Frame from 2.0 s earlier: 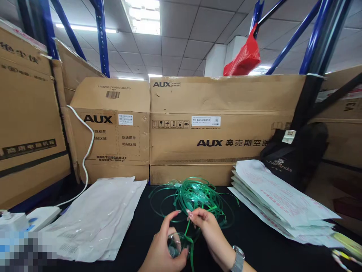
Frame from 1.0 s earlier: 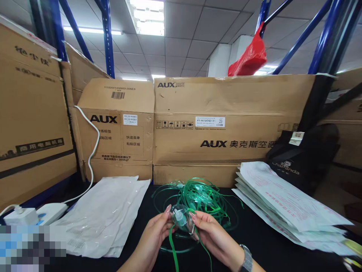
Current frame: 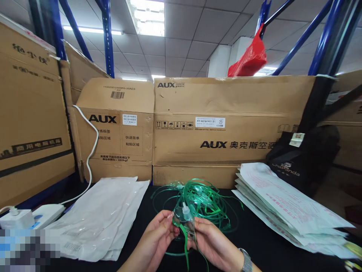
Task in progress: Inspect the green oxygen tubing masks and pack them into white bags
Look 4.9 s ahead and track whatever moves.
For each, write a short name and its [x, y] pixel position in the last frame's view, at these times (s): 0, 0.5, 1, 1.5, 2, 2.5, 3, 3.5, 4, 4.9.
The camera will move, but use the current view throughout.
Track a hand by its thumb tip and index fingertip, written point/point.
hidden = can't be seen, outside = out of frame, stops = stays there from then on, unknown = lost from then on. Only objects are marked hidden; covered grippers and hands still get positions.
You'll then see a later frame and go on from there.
left hand: [173, 216]/[175, 216] [169, 215]/[168, 221] [165, 209]/[164, 217] [171, 213]/[175, 219] [191, 245]/[184, 231] [190, 242]/[188, 236] [193, 249]/[191, 235] [187, 234]/[183, 225] [182, 224]/[184, 223] [182, 227]/[185, 231]
right hand: [190, 220]/[187, 224] [190, 222]/[183, 224] [192, 210]/[189, 222] [190, 214]/[188, 225] [187, 218]/[187, 227] [184, 233]/[184, 232] [185, 225]/[183, 231] [188, 219]/[185, 222] [189, 223]/[186, 226] [188, 220]/[186, 222]

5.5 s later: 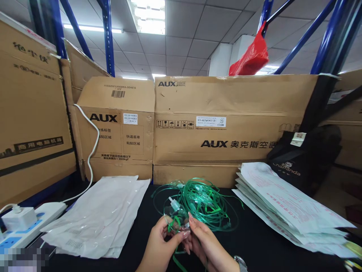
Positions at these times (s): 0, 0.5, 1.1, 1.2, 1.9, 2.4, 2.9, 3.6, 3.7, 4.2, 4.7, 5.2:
clear oxygen mask with green strap: [178, 218] [176, 219] [173, 220] [174, 220] [174, 222] [175, 222] [175, 224] [176, 221] [176, 223] [175, 219] [176, 222] [174, 226]
left hand: [187, 233]/[184, 227] [186, 231]/[182, 227] [185, 231]/[178, 230] [184, 229]/[179, 230] [183, 228]/[183, 229] [180, 225]/[182, 230] [180, 227]/[179, 234] [181, 222]/[181, 230] [182, 225]/[181, 233] [181, 221]/[183, 226] [181, 223]/[183, 233] [188, 237]/[180, 235]
right hand: [189, 217]/[184, 225] [186, 219]/[184, 230] [185, 220]/[183, 232] [185, 220]/[182, 232] [184, 222]/[180, 231] [184, 218]/[176, 234] [182, 230]/[178, 241] [181, 232]/[177, 241] [180, 237]/[175, 245] [181, 230]/[175, 243] [179, 235]/[173, 239] [175, 249]/[172, 245]

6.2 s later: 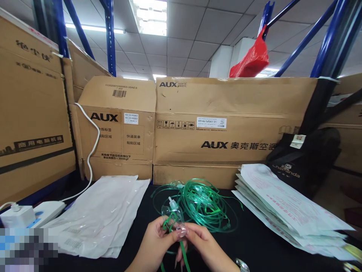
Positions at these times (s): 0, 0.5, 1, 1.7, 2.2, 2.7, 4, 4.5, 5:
clear oxygen mask with green strap: [173, 218] [174, 218] [174, 218] [175, 218] [174, 218] [181, 222] [181, 224] [180, 225] [184, 220]
left hand: [184, 232]/[181, 228] [182, 227]/[183, 227] [179, 223]/[184, 226] [179, 226]/[185, 227] [183, 226]/[185, 229] [183, 227]/[187, 231] [186, 235]/[188, 235] [185, 233]/[190, 234] [176, 216]/[185, 218]
right hand: [183, 227]/[172, 235] [185, 225]/[177, 235] [186, 223]/[185, 227] [185, 227]/[188, 226] [186, 227]/[187, 226] [192, 221]/[188, 221] [187, 226]/[193, 232] [186, 232]/[187, 237] [193, 222]/[199, 233]

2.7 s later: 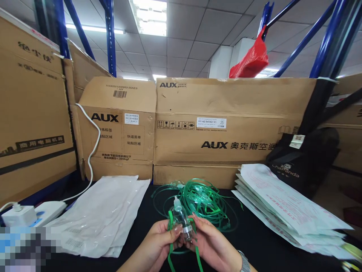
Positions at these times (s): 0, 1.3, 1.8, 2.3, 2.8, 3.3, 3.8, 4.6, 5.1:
left hand: [183, 226]/[187, 231] [187, 234]/[189, 234] [186, 233]/[190, 233] [176, 215]/[186, 217] [186, 229]/[189, 229] [189, 232]/[191, 238] [184, 227]/[189, 233] [187, 229]/[187, 231] [176, 214]/[186, 224]
right hand: [192, 220]/[189, 220] [187, 225]/[193, 232] [186, 232]/[187, 236] [194, 221]/[199, 232] [188, 229]/[191, 234] [192, 216]/[189, 229] [190, 216]/[188, 226] [187, 219]/[188, 235] [187, 219]/[189, 229]

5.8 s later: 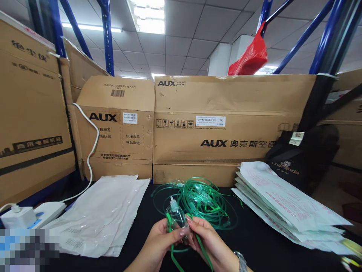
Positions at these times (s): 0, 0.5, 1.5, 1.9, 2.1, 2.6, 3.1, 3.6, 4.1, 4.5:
left hand: [185, 227]/[185, 227] [186, 225]/[187, 230] [175, 212]/[185, 217] [175, 212]/[182, 221] [175, 213]/[178, 218] [175, 214]/[179, 218] [176, 214]/[179, 220] [179, 217]/[180, 221] [188, 229]/[184, 223] [191, 232]/[185, 224]
right hand: [188, 217]/[189, 231] [188, 217]/[187, 230] [188, 218]/[186, 227] [188, 218]/[187, 230] [187, 219]/[188, 233] [187, 218]/[188, 233] [186, 220]/[189, 234] [186, 220]/[189, 232] [186, 220]/[189, 231] [184, 224]/[187, 233]

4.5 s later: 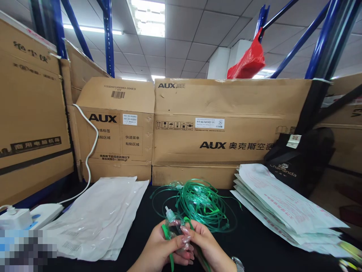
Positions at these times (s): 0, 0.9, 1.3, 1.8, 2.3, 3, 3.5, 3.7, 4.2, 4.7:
clear oxygen mask with green strap: [176, 229] [177, 226] [164, 220] [162, 220] [166, 226] stops
green oxygen tubing: hidden hidden [198, 200] [198, 200] [196, 201] [197, 195] [195, 199] [194, 198] [199, 168] [225, 142]
left hand: [190, 234]/[184, 227] [180, 219]/[179, 221] [166, 208]/[168, 207] [165, 207]/[165, 206] [180, 225]/[168, 219] [175, 215]/[165, 215] [175, 216]/[166, 217] stops
right hand: [183, 226]/[186, 236] [184, 225]/[187, 232] [192, 210]/[190, 213] [183, 237]/[183, 235] [192, 216]/[192, 224] [208, 176]/[208, 183] [201, 186]/[202, 189] [184, 221]/[190, 216] [212, 156]/[212, 164] [238, 114]/[241, 125]

